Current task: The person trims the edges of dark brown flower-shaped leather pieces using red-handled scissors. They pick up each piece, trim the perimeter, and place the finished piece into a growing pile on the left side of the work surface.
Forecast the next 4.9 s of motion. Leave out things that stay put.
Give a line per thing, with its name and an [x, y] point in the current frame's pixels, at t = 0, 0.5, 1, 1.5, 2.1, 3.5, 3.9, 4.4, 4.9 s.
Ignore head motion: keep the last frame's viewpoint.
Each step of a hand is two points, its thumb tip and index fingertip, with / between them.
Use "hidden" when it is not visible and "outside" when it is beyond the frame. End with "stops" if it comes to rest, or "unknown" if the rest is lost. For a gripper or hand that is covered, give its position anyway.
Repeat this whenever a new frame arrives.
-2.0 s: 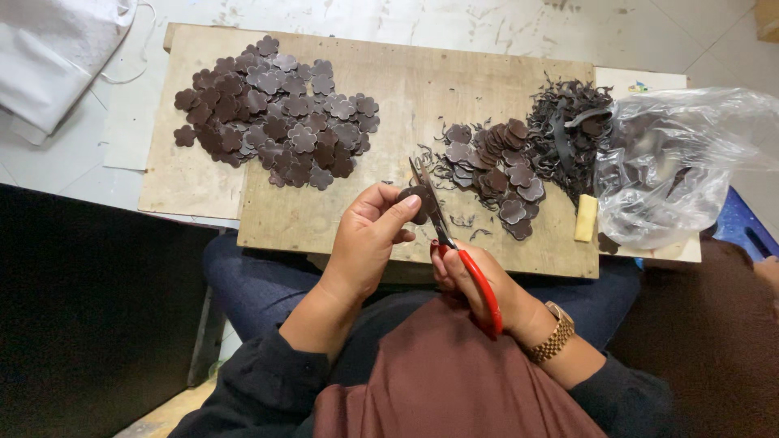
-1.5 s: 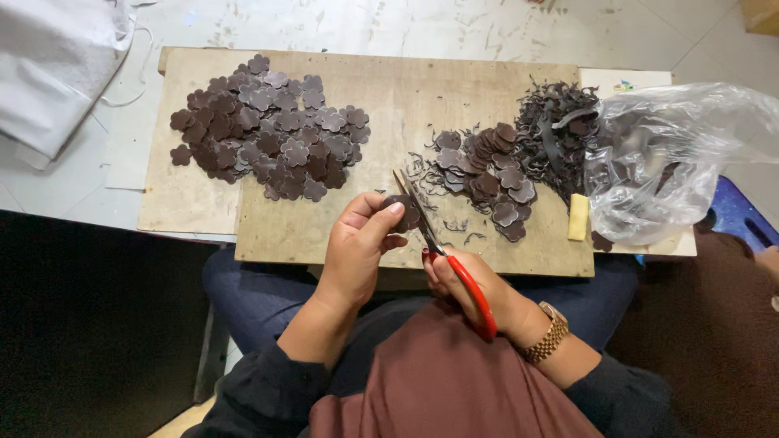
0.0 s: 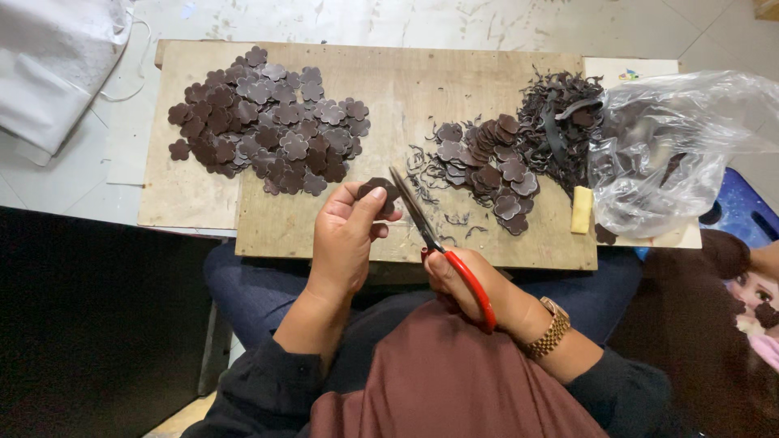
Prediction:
dark brown leather flower piece: [379, 196] [387, 197] [397, 203] [397, 202] [393, 198] [398, 197] [401, 198] [403, 207] [397, 202]
left hand: [377, 191]/[381, 192] [384, 199]/[388, 199] [399, 203]/[404, 207] [400, 204]/[406, 209] [393, 202]/[395, 203] [396, 202]/[397, 199] [399, 205]/[399, 203] [403, 211]/[403, 208] [395, 205]/[395, 203]
right hand: [430, 254]/[443, 282] [431, 265]/[427, 275] [442, 265]/[429, 275] [443, 261]/[437, 281] [438, 261]/[441, 283] [441, 264]/[438, 281] [442, 264]/[439, 282] [439, 267]/[423, 276] [437, 256]/[414, 257]

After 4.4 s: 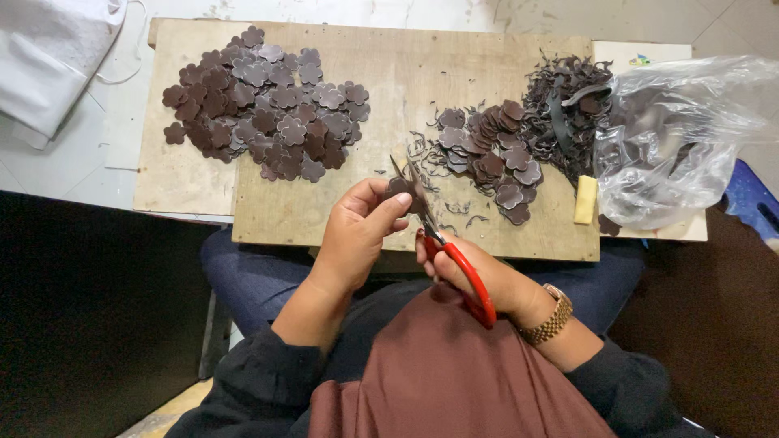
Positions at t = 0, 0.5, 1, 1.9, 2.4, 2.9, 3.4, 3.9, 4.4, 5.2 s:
right hand: [439, 256]/[422, 265] [437, 245]/[414, 246] [443, 245]/[411, 247] [445, 238]/[419, 253] [441, 236]/[432, 256] [442, 239]/[438, 263] [442, 239]/[442, 267] [436, 253]/[429, 263] [438, 248]/[435, 268] [432, 255]/[423, 259]

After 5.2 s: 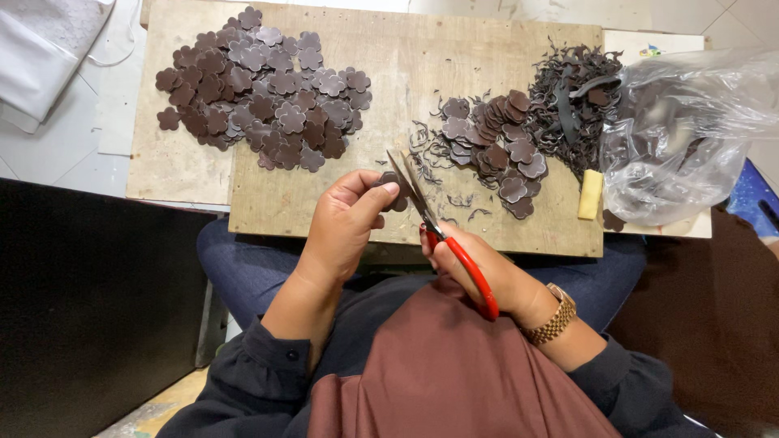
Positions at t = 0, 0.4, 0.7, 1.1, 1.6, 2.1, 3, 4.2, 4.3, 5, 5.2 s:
left hand: [389, 187]/[393, 187] [393, 191]/[397, 197] [394, 192]/[396, 198] [393, 193]/[395, 200] [392, 192]/[396, 199] [393, 191]/[394, 200] [404, 193]/[415, 192] [406, 195]/[414, 198] [406, 195]/[414, 196] [400, 194]/[408, 195] [400, 192]/[406, 194]
right hand: [433, 248]/[424, 252] [435, 250]/[428, 257] [435, 250]/[429, 258] [433, 249]/[429, 258] [430, 246]/[431, 260] [431, 250]/[429, 260] [439, 245]/[429, 256] [440, 246]/[431, 258] [441, 244]/[433, 259] [440, 247]/[439, 263] [440, 246]/[440, 264]

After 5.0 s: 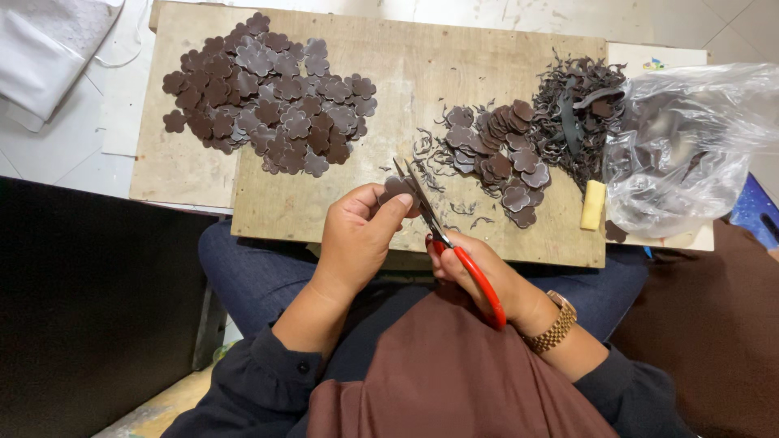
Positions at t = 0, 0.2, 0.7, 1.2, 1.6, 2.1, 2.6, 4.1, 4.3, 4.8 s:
right hand: [442, 255]/[441, 270] [443, 253]/[442, 271] [441, 258]/[440, 275] [445, 261]/[435, 273] [443, 258]/[436, 274] [443, 257]/[435, 274] [449, 256]/[430, 270] [445, 257]/[431, 272] [443, 259]/[428, 270] [448, 256]/[418, 261]

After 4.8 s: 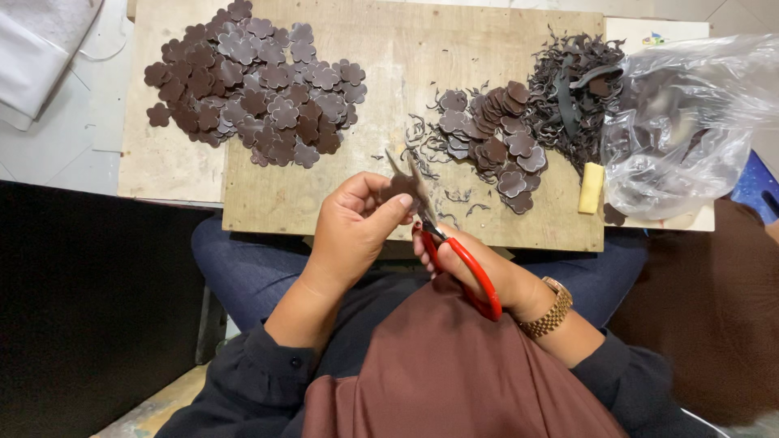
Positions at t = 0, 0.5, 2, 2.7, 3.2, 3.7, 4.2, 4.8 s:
right hand: [444, 245]/[415, 250] [446, 240]/[416, 249] [436, 240]/[435, 259] [439, 235]/[440, 259] [437, 242]/[430, 260] [440, 246]/[430, 263] [440, 244]/[426, 258] [435, 243]/[434, 262]

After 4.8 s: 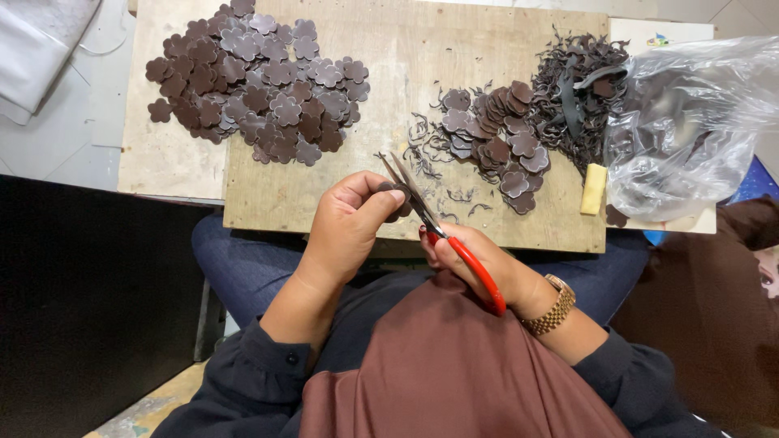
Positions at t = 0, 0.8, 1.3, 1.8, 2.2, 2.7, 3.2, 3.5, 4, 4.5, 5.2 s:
dark brown leather flower piece: [394, 200] [395, 197] [395, 198] [387, 197] [385, 194] [396, 182] [399, 187] [399, 187] [401, 191] [396, 189] [391, 191]
left hand: [394, 194]/[397, 196] [396, 195]/[398, 199] [398, 194]/[401, 199] [393, 196]/[396, 198] [390, 193]/[394, 195] [403, 187]/[411, 185] [407, 192]/[415, 194] [404, 193]/[413, 193] [408, 196]/[414, 196] [400, 194]/[407, 197] [399, 197]/[401, 202]

